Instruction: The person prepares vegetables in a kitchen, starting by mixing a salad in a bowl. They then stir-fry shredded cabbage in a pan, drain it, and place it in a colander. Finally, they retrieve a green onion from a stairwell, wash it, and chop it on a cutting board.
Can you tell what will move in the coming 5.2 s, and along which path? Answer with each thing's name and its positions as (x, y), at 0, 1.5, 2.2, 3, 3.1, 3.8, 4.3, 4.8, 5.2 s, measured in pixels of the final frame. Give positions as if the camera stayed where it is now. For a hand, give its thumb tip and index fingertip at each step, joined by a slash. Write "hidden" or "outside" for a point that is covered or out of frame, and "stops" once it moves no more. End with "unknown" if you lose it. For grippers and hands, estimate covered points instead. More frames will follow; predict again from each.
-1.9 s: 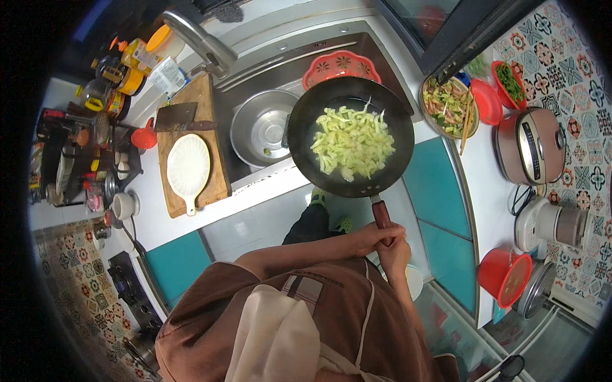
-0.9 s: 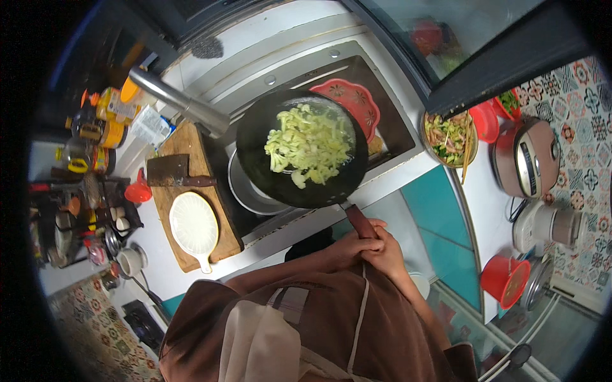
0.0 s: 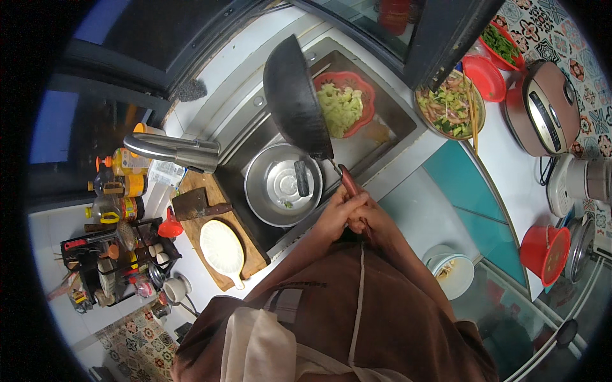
black wok with red-brown handle: (295, 98) (289, 116) (263, 218) (196, 347) (189, 348) (179, 358) (180, 355) stops
left hand: (363, 195)/(364, 190) (370, 221)/(376, 204) (401, 260)/(403, 243) (295, 358)/(284, 331) (263, 357)/(251, 333) (190, 350)/(187, 343) (192, 350)/(191, 343) (214, 352)/(219, 355) (221, 355)/(217, 355)
right hand: (352, 212)/(345, 200) (364, 232)/(359, 219) (394, 262)/(389, 254) (289, 349)/(277, 336) (264, 352)/(251, 338) (197, 354)/(192, 351) (198, 352)/(193, 347) (210, 326)/(211, 324) (225, 323)/(226, 320)

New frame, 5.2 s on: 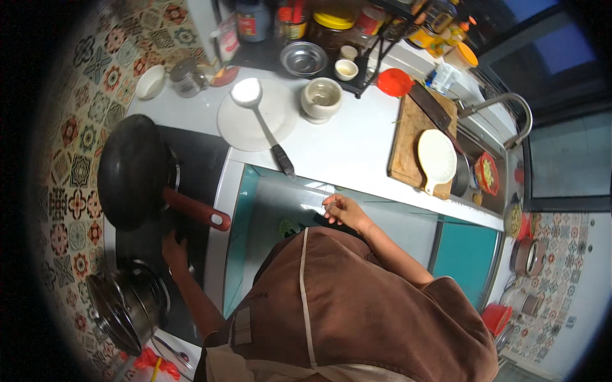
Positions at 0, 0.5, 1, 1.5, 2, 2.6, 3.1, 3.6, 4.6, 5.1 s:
red plastic funnel: (394, 82) (394, 82) (394, 82) (394, 82) (394, 82) (407, 97) (459, 99) (478, 97) (538, 50) (536, 52)
left hand: (183, 238)/(173, 231) (233, 235)/(226, 226) (336, 205)/(335, 196) (368, 196)/(367, 188) (349, 182)/(348, 175) (343, 187)/(341, 181) (356, 177)/(356, 171) (359, 171)/(360, 164) (355, 165)/(355, 160) (355, 164)/(356, 159)
right hand: (328, 208)/(325, 205) (429, 199)/(429, 198) (424, 201)/(419, 204) (446, 173)/(445, 173) (417, 89)/(417, 88) (421, 102)/(420, 100) (470, 97)/(469, 99) (491, 96)/(489, 98) (547, 69)/(545, 67) (543, 66)/(542, 67)

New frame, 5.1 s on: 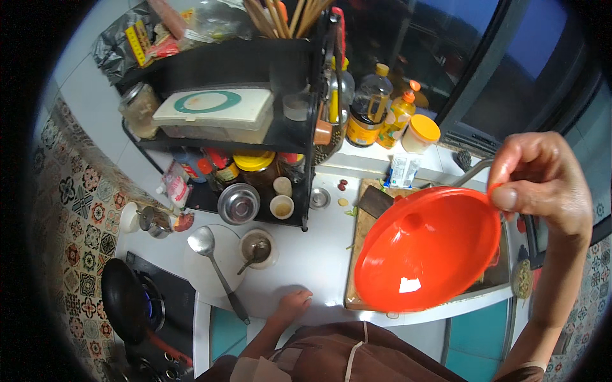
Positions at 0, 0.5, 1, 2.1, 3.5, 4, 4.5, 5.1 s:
red plastic funnel: (427, 248) (421, 166) (426, 110) hidden (412, 194) (377, 197) (379, 193) (373, 193)
left hand: (308, 300)/(309, 294) (307, 298)/(308, 292) (308, 297)/(309, 290) (302, 298)/(301, 293) (300, 307)/(300, 302) (296, 311)/(296, 305) (296, 315)/(295, 309) (305, 303)/(305, 297)
right hand: (491, 194)/(495, 185) (459, 121)/(463, 127) (474, 85)/(472, 92) unknown

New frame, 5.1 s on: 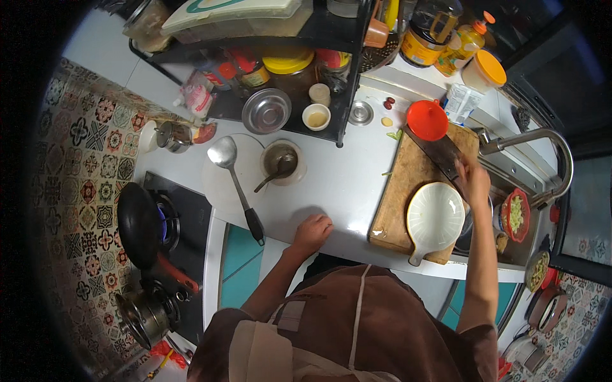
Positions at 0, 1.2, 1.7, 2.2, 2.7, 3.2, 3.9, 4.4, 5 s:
cleaver with wooden handle: (441, 153) (441, 153) (441, 153) (447, 154) (482, 183) (506, 214) (482, 187) (468, 170) (473, 211)
chopped green pepper pieces: hidden hidden hidden hidden (457, 148) (457, 148) (445, 150) (450, 148) (449, 192)
left hand: (329, 228)/(330, 220) (360, 115)/(360, 111) (383, 139)/(384, 128) (371, 209)/(376, 195) (381, 158)/(373, 141) (442, 159)/(452, 150) (435, 160)/(441, 145) (446, 156)/(447, 136) (449, 196)/(451, 175)
right hand: (458, 164)/(461, 157) (444, 271)/(445, 266) (471, 231)/(474, 224) (466, 202)/(471, 191) (493, 246)/(500, 236) (486, 281)/(479, 275) (477, 244)/(471, 242) (473, 224)/(466, 222) (478, 273)/(473, 269)

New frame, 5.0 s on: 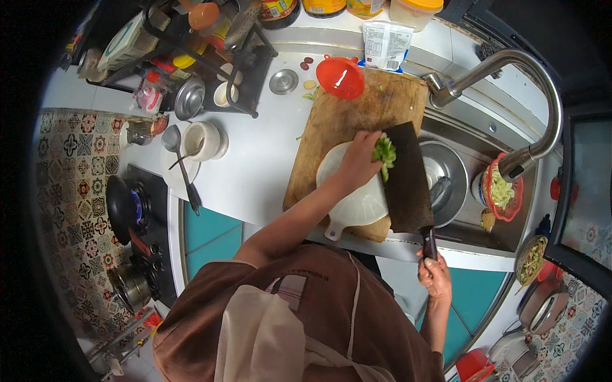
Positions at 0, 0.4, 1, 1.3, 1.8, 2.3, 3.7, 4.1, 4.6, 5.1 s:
cleaver with wooden handle: (406, 177) (427, 192) (441, 218) (438, 205) (440, 184) (442, 197) (391, 154) (390, 146) stops
white ceramic dish with handle: (354, 187) (354, 187) (354, 187) (354, 187) (354, 187) (340, 183) (253, 167) stops
chopped green pepper pieces: (384, 154) (369, 177) (369, 177) (369, 177) (369, 177) (354, 174) (254, 161) stops
left hand: (379, 158)/(380, 132) (364, 131)/(369, 126) (412, 117)/(414, 114) (406, 120)/(407, 119) (319, 183)/(317, 177) (320, 183)/(320, 171) (169, 236)/(165, 233) (161, 189)/(158, 187) (204, 225)/(202, 219) (309, 266)/(311, 261)
right hand: (426, 259)/(421, 253) (427, 278)/(426, 271) (424, 293)/(422, 286) (430, 283)/(427, 277) (428, 266)/(428, 260) (425, 241)/(438, 234) (381, 213)/(386, 202) (323, 231)/(323, 224) (367, 258)/(369, 251) (382, 316)/(381, 315)

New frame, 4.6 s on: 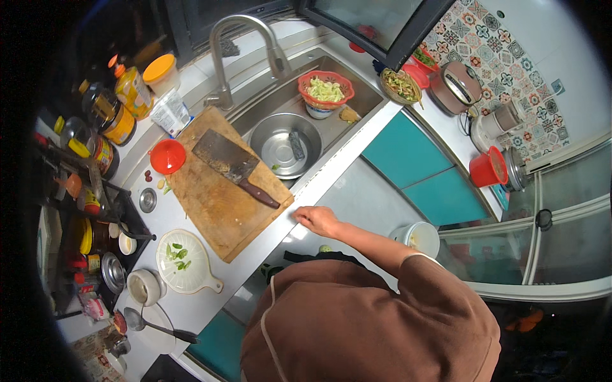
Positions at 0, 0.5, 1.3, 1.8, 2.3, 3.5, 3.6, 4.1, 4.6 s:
left hand: (223, 356)/(217, 355) (281, 269)/(278, 266) (431, 194)/(430, 190) (407, 262)/(407, 261) (439, 304)/(434, 299) (505, 320)/(504, 320) (503, 322)/(501, 321) (508, 306)/(507, 306) (510, 316)/(509, 317)
right hand: (303, 220)/(299, 217) (391, 246)/(390, 247) (401, 316)/(396, 316) (348, 364)/(344, 363) (440, 365)/(438, 364) (511, 360)/(510, 359) (505, 361)/(504, 360) (510, 348)/(508, 348) (556, 264)/(557, 262)

